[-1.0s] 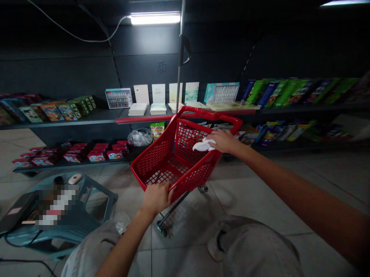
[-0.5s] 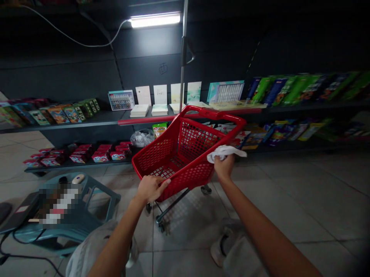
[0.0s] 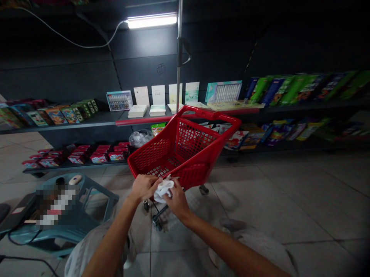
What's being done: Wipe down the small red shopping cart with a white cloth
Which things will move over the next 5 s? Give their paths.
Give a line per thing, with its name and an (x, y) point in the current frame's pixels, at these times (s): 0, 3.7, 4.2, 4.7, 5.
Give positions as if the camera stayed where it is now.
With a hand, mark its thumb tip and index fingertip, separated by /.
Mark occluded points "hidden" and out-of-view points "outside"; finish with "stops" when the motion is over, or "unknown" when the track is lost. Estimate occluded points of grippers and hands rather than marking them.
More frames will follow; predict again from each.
small red shopping cart: (180, 156) (176, 153) (176, 154) (173, 155) (172, 155)
white cloth: (164, 190) hidden hidden hidden (219, 150)
left hand: (161, 179)/(156, 189) (153, 170)/(148, 176) (152, 170)/(147, 176) (148, 165)/(144, 173) (148, 165)/(143, 174)

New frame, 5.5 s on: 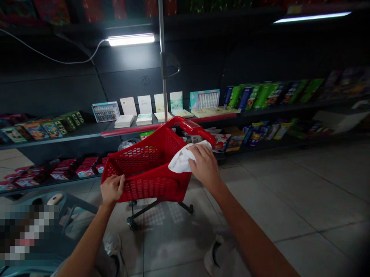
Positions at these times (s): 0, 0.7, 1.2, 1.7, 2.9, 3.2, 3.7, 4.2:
small red shopping cart: (154, 167) (146, 168) (149, 174) (147, 174) (144, 171) (142, 169) (141, 167) (143, 171)
white cloth: (185, 158) (175, 176) (166, 154) (182, 128) (178, 179) (181, 175) (154, 175) (192, 153)
left hand: (123, 177)/(124, 183) (157, 179)/(157, 172) (155, 183)/(148, 184) (154, 186)/(144, 183) (148, 181)/(140, 181) (146, 182)/(138, 181) (145, 181)/(138, 181) (134, 177)/(133, 183)
right hand: (192, 158)/(186, 148) (184, 168)/(171, 163) (173, 145)/(168, 148) (182, 125)/(185, 123) (185, 173)/(175, 172) (192, 171)/(179, 170) (156, 199)/(157, 200) (201, 161)/(197, 160)

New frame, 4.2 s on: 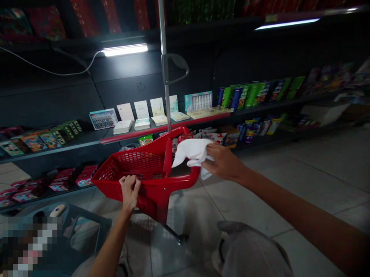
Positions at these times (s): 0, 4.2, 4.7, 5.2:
small red shopping cart: (146, 174) (145, 192) (151, 177) (148, 168)
left hand: (137, 181)/(137, 187) (115, 210)/(115, 199) (131, 195)/(124, 197) (121, 180)/(117, 180)

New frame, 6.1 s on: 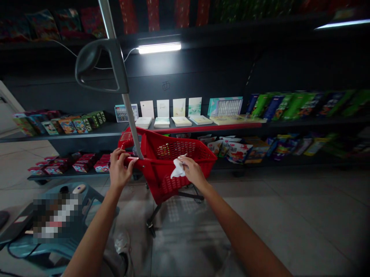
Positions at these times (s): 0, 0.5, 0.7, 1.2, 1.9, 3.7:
white cloth: (178, 168) (209, 163) (208, 165) (158, 170) (178, 168) hidden
right hand: (184, 165)/(177, 159) (215, 162)/(216, 157) (212, 163)/(215, 161) (160, 172)/(159, 166) (184, 173)/(179, 169) unknown

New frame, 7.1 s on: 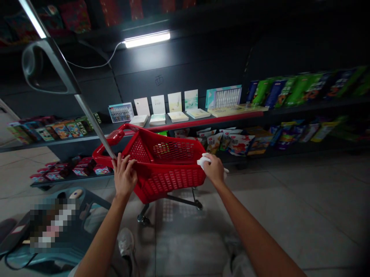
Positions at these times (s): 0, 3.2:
small red shopping cart: (159, 163) (137, 168)
left hand: (132, 171)/(137, 162) (172, 184)/(166, 185)

